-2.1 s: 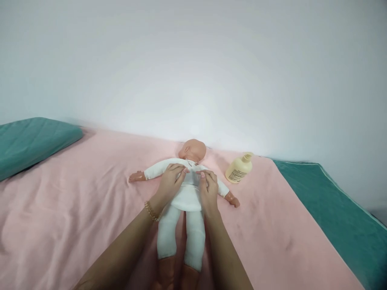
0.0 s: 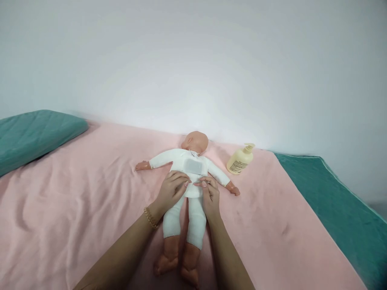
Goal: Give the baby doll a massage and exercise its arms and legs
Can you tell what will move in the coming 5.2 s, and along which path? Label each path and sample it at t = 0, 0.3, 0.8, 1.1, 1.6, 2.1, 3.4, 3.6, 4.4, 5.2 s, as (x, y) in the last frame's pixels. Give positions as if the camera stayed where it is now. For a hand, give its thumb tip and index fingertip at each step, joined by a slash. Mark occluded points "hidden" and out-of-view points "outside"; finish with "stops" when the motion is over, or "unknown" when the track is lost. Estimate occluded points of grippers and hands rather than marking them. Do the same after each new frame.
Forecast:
left hand: (186, 182)/(191, 183) (191, 183)/(191, 186) (187, 181)/(191, 177) (188, 181)/(191, 180) (190, 159)/(193, 157) (190, 162)/(194, 164) (190, 162)/(193, 158) (190, 162)/(192, 160) (183, 178)/(188, 186) (186, 180)/(188, 189)
right hand: (204, 182)/(194, 183) (202, 178)/(192, 184) (206, 180)/(197, 178) (203, 178)/(195, 179) (207, 157)/(199, 160) (197, 159)/(193, 167) (198, 161)/(193, 158) (197, 160)/(191, 159) (206, 177)/(196, 179) (197, 182)/(191, 190)

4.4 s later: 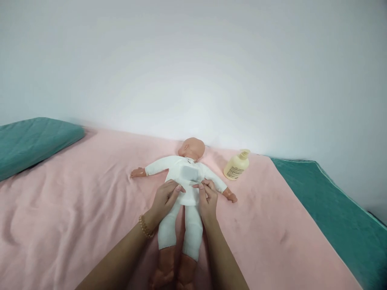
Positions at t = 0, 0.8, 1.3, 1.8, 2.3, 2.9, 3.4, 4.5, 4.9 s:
left hand: (179, 185)/(184, 193) (182, 187)/(184, 196) (183, 185)/(185, 193) (182, 187)/(187, 190) (183, 186)/(187, 190) (184, 186)/(187, 188) (182, 186)/(187, 184) (188, 166)/(187, 173) (189, 168)/(190, 168)
right hand: (202, 184)/(193, 186) (194, 189)/(188, 198) (196, 186)/(189, 192) (199, 186)/(191, 188) (197, 185)/(190, 189) (198, 183)/(190, 187) (198, 184)/(193, 184) (193, 166)/(192, 174) (193, 167)/(191, 168)

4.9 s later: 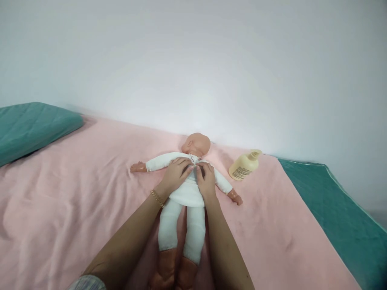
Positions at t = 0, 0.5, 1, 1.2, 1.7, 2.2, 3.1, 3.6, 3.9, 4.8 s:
left hand: (193, 166)/(195, 166) (195, 167)/(195, 167) (193, 166)/(193, 163) (193, 166)/(192, 165) (192, 165)/(192, 159) (181, 159)/(184, 156) (185, 188)/(185, 199) (183, 188)/(188, 195) (185, 184)/(187, 193) (185, 182)/(187, 191)
right hand: (198, 166)/(195, 166) (199, 165)/(195, 167) (198, 166)/(195, 163) (197, 166)/(193, 164) (196, 166)/(194, 160) (209, 166)/(203, 163) (197, 192)/(189, 200) (202, 190)/(193, 194) (200, 188)/(192, 193) (199, 186)/(191, 191)

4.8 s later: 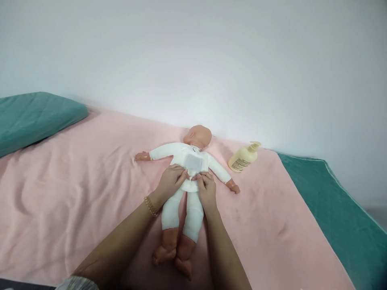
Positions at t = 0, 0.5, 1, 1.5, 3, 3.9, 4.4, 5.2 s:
left hand: (186, 171)/(188, 180) (185, 171)/(191, 173) (185, 169)/(190, 174) (191, 148)/(194, 153) (191, 153)/(193, 155) (187, 149)/(191, 150) (183, 170)/(189, 176) (188, 175)/(188, 187)
right hand: (199, 175)/(192, 180) (204, 175)/(196, 174) (202, 172)/(195, 175) (203, 152)/(198, 154) (201, 156)/(195, 154) (203, 155)/(199, 151) (209, 174)/(200, 174) (196, 184)/(190, 191)

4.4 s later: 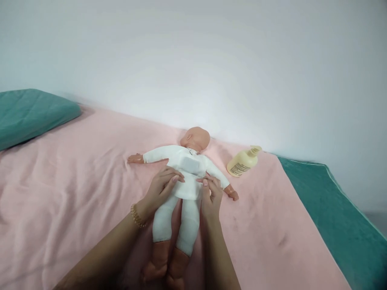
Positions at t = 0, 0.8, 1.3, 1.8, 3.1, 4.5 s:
left hand: (178, 176)/(185, 182) (183, 181)/(183, 193) (181, 182)/(186, 186) (183, 181)/(185, 187) (180, 174)/(186, 177) (188, 155)/(192, 156)
right hand: (206, 180)/(197, 180) (192, 190)/(185, 197) (198, 185)/(190, 186) (196, 185)/(187, 187) (199, 180)/(190, 178) (200, 158)/(194, 159)

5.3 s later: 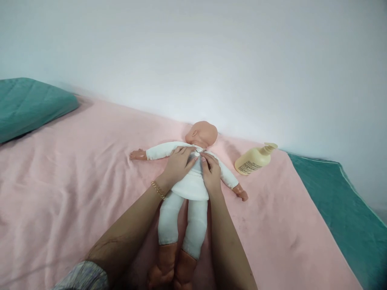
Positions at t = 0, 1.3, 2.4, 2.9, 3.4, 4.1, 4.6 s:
left hand: (197, 156)/(197, 150) (194, 186)/(191, 193) (188, 176)/(194, 185) (186, 172)/(191, 178) (188, 171)/(194, 178) (186, 160)/(194, 161) (195, 155)/(196, 158)
right hand: (204, 157)/(199, 153) (198, 185)/(198, 197) (200, 180)/(197, 189) (203, 175)/(198, 181) (204, 172)/(200, 179) (209, 164)/(207, 168) (201, 161)/(198, 157)

